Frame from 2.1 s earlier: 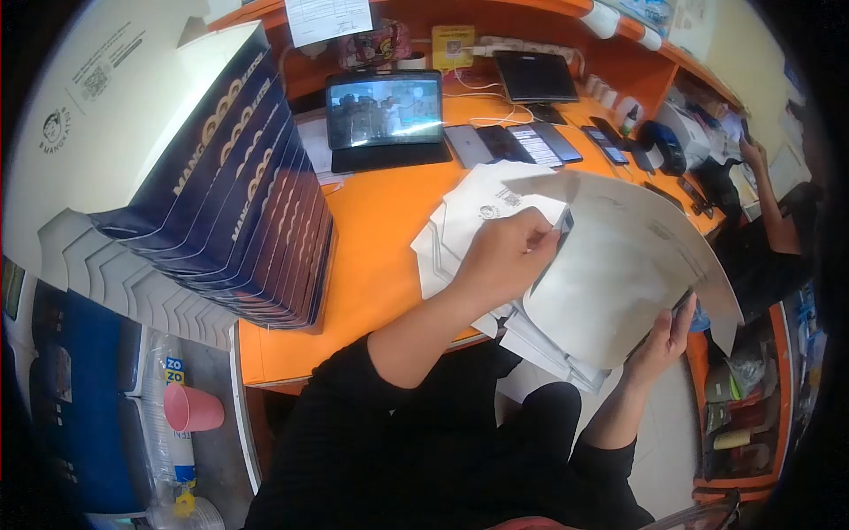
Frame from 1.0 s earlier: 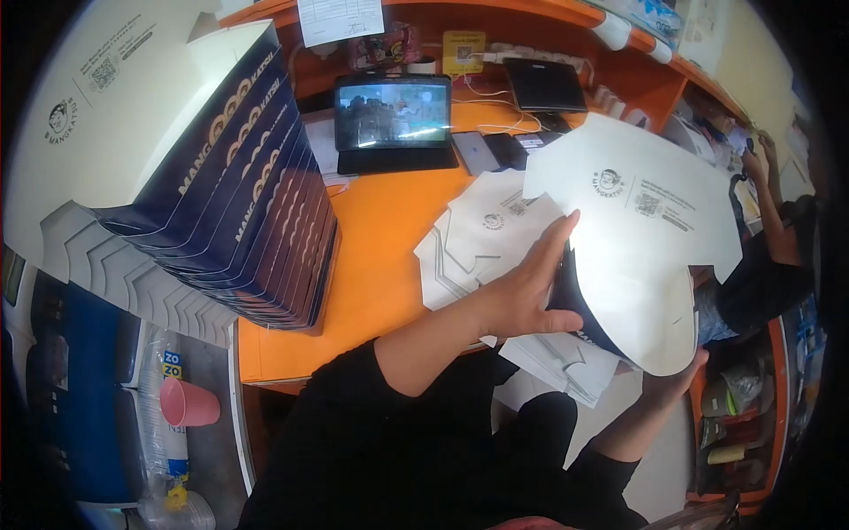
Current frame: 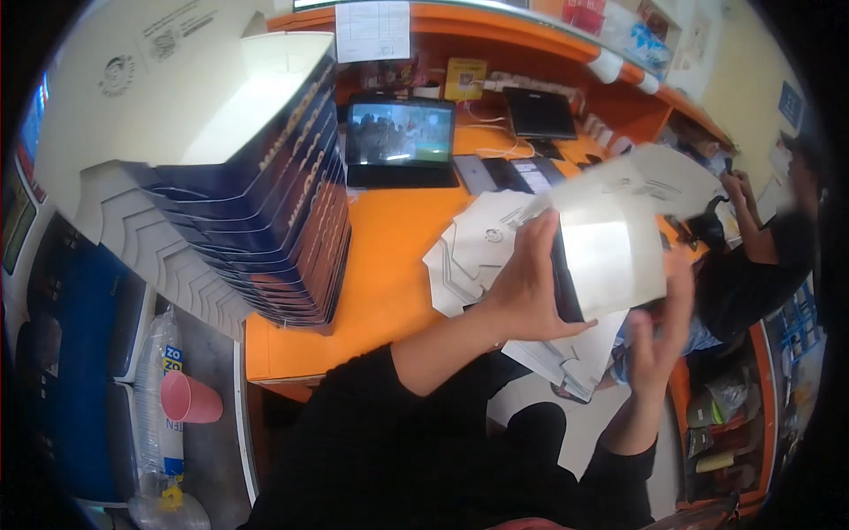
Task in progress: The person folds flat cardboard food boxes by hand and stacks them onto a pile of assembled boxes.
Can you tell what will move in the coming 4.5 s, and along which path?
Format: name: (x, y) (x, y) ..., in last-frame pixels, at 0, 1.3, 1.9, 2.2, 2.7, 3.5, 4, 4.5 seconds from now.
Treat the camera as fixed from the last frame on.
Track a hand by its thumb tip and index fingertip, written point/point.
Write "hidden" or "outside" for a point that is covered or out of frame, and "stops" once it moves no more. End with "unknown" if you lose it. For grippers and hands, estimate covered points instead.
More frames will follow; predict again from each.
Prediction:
navy and white cardboard food box: (613, 245) (146, 124) (208, 67) stops
navy and white cardboard food box: (501, 238) (501, 238) (501, 238) (577, 275) (566, 263) (574, 254) (577, 256) (600, 247)
left hand: (585, 315)/(554, 214) (205, 189)/(187, 184) (349, 265)/(325, 262) (559, 312)/(562, 282) (540, 315)/(538, 311) (566, 260)/(565, 261) (580, 284)/(578, 282) (545, 233)/(564, 221)
right hand: (636, 306)/(672, 259) (152, 175)/(162, 129) (521, 334)/(522, 300) (547, 339)/(548, 320) (558, 321)/(553, 317) (624, 337)/(638, 308) (644, 280)/(657, 261) (650, 365)/(655, 310)

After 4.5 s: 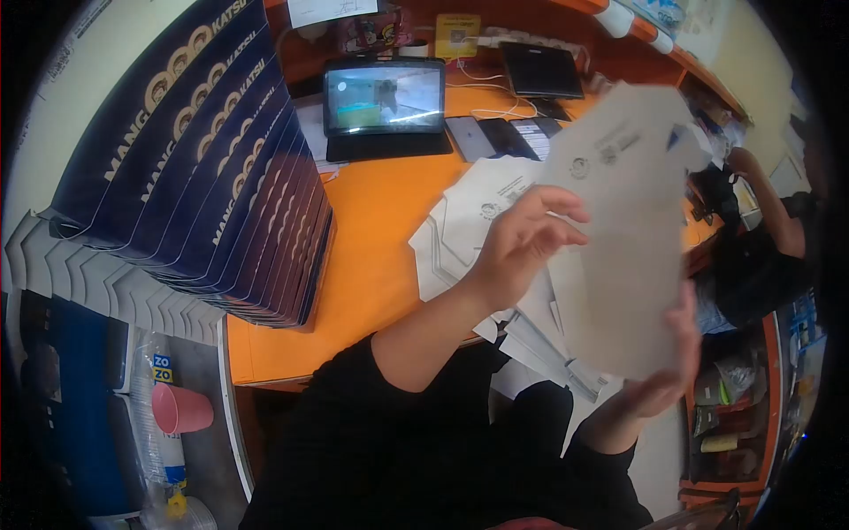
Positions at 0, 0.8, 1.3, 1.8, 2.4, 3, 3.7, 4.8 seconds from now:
navy and white cardboard food box: (621, 238) (589, 225) (591, 222) (604, 180) (614, 260) (609, 242) (597, 218) (609, 276)
left hand: (551, 225)/(577, 203) (596, 271)/(613, 255) (601, 293)/(616, 282) (590, 288)/(606, 271) (594, 307)/(599, 293) (589, 320)/(594, 291) (593, 349)/(611, 309) (560, 234)/(556, 215)
right hand: (669, 392)/(682, 326) (607, 331)/(621, 278) (613, 329)/(622, 285) (647, 320)/(692, 270) (654, 293)/(668, 275) (638, 300)/(642, 292) (626, 284)/(633, 263) (661, 307)/(672, 275)

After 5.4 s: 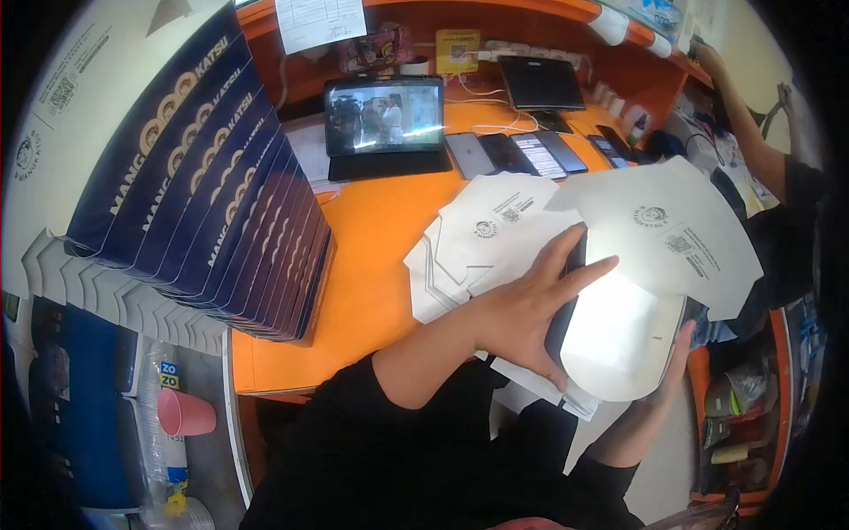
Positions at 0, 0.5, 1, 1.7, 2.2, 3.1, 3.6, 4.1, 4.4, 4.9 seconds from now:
navy and white cardboard food box: (637, 285) (625, 268) (633, 260) hidden hidden (71, 159) (150, 128) (143, 138) stops
navy and white cardboard food box: (515, 232) (515, 232) (515, 232) (515, 232) (515, 232) (515, 232) (515, 232) (515, 232) (575, 260) (554, 260)
left hand: (553, 385)/(610, 256) (575, 340)/(560, 210) (576, 365)/(560, 216) (82, 242)/(65, 219) (100, 242)/(74, 243) (86, 287)/(70, 287) (129, 266)/(113, 264) (278, 387)/(254, 411) (558, 336)/(557, 303) (528, 338)/(531, 324)
right hand: (686, 325)/(658, 297) (642, 347)/(679, 288) (688, 353)/(717, 300) unknown

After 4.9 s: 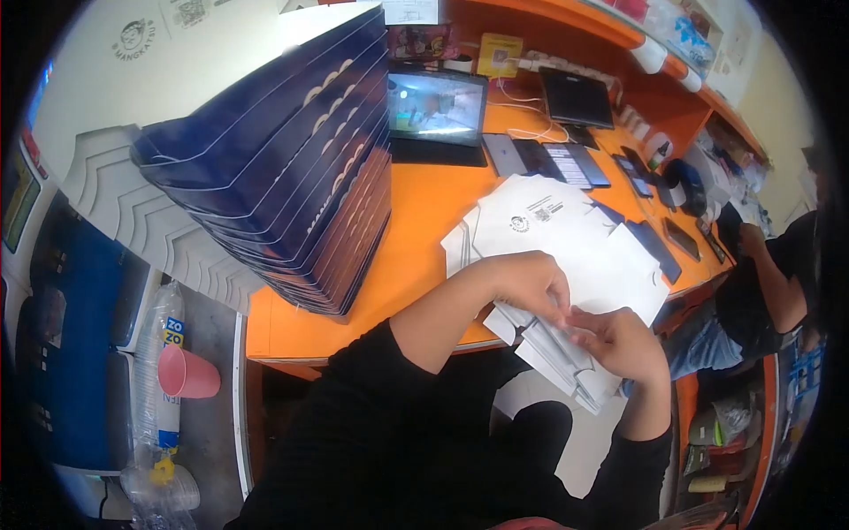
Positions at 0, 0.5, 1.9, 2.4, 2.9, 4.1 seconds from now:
navy and white cardboard food box: (584, 258) (587, 256) (629, 318) (678, 319) (708, 329) (695, 339)
left hand: (554, 327)/(557, 315) (580, 299)/(578, 292) (611, 405)/(634, 354) outside outside outside
right hand: (576, 340)/(574, 317) (619, 325)/(621, 310) (705, 362)/(705, 330) (728, 421)/(742, 379) (725, 457)/(749, 416) (728, 469)/(746, 420)

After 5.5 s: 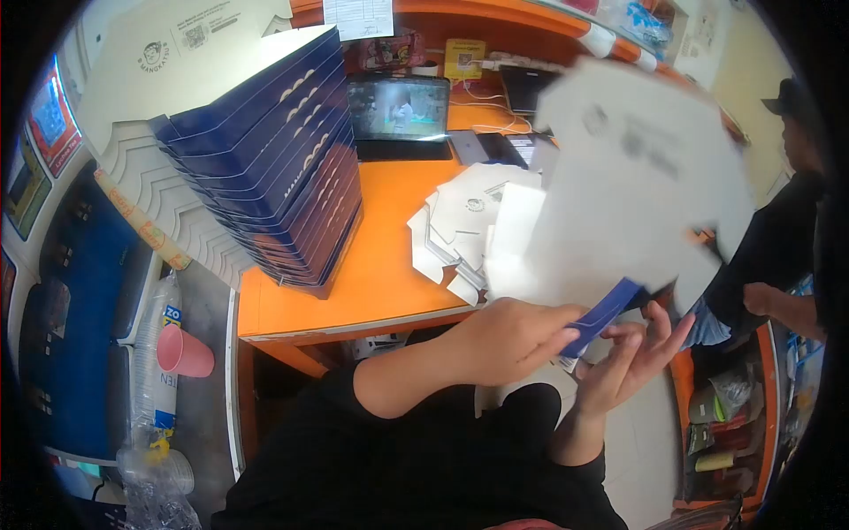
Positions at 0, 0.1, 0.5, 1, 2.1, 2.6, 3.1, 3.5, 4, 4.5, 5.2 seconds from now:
navy and white cardboard food box: (617, 219) (587, 251) (576, 251) (561, 226) (561, 285) (589, 266) (590, 268) (513, 139) outside (230, 54) (245, 64)
left hand: (571, 337)/(585, 315) (553, 336)/(561, 318) (541, 351)/(545, 323) (567, 342)/(575, 308) (513, 259)/(513, 236) (521, 375)/(513, 234) (528, 356)/(507, 235) (536, 281)/(400, 151) (208, 128)/(181, 115) (207, 128)/(178, 127) (229, 121)/(205, 117)
right hand: (639, 337)/(682, 314) (639, 319)/(666, 291) (589, 327)/(586, 318) (585, 304)/(601, 276) (617, 302)/(633, 279) (652, 343)/(647, 281) (612, 359)/(652, 285) (470, 315)/(444, 208) unknown

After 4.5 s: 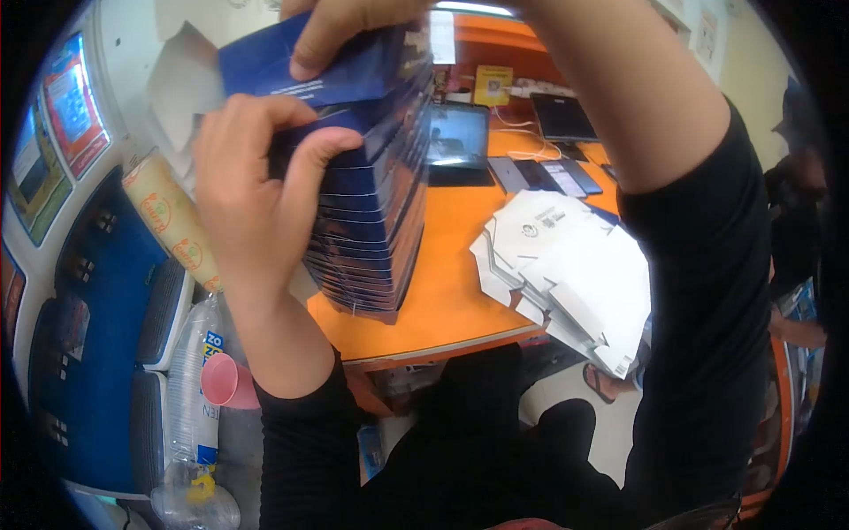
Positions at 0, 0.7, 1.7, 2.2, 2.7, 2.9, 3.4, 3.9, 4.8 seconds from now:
navy and white cardboard food box: (332, 60) (345, 74) (304, 72) stops
navy and white cardboard food box: (584, 258) (584, 258) (584, 258) (603, 253) (607, 251) (626, 244) (646, 246) (687, 225) (613, 223)
left hand: (347, 135)/(308, 126) (376, 133)/(350, 122) (508, 274)/(519, 247) (598, 307)/(595, 288) (598, 254)/(594, 254) (600, 258)/(597, 262) (613, 272)/(610, 276) (603, 237)/(604, 227) (598, 263)/(606, 246)
right hand: (322, 56)/(333, 42) (303, 64)/(327, 35) (568, 317)/(574, 291) (600, 304)/(598, 300) (636, 328)/(650, 295) (643, 287)/(653, 283) (658, 282)/(680, 256) (701, 336)/(702, 292) (607, 292)/(632, 253)

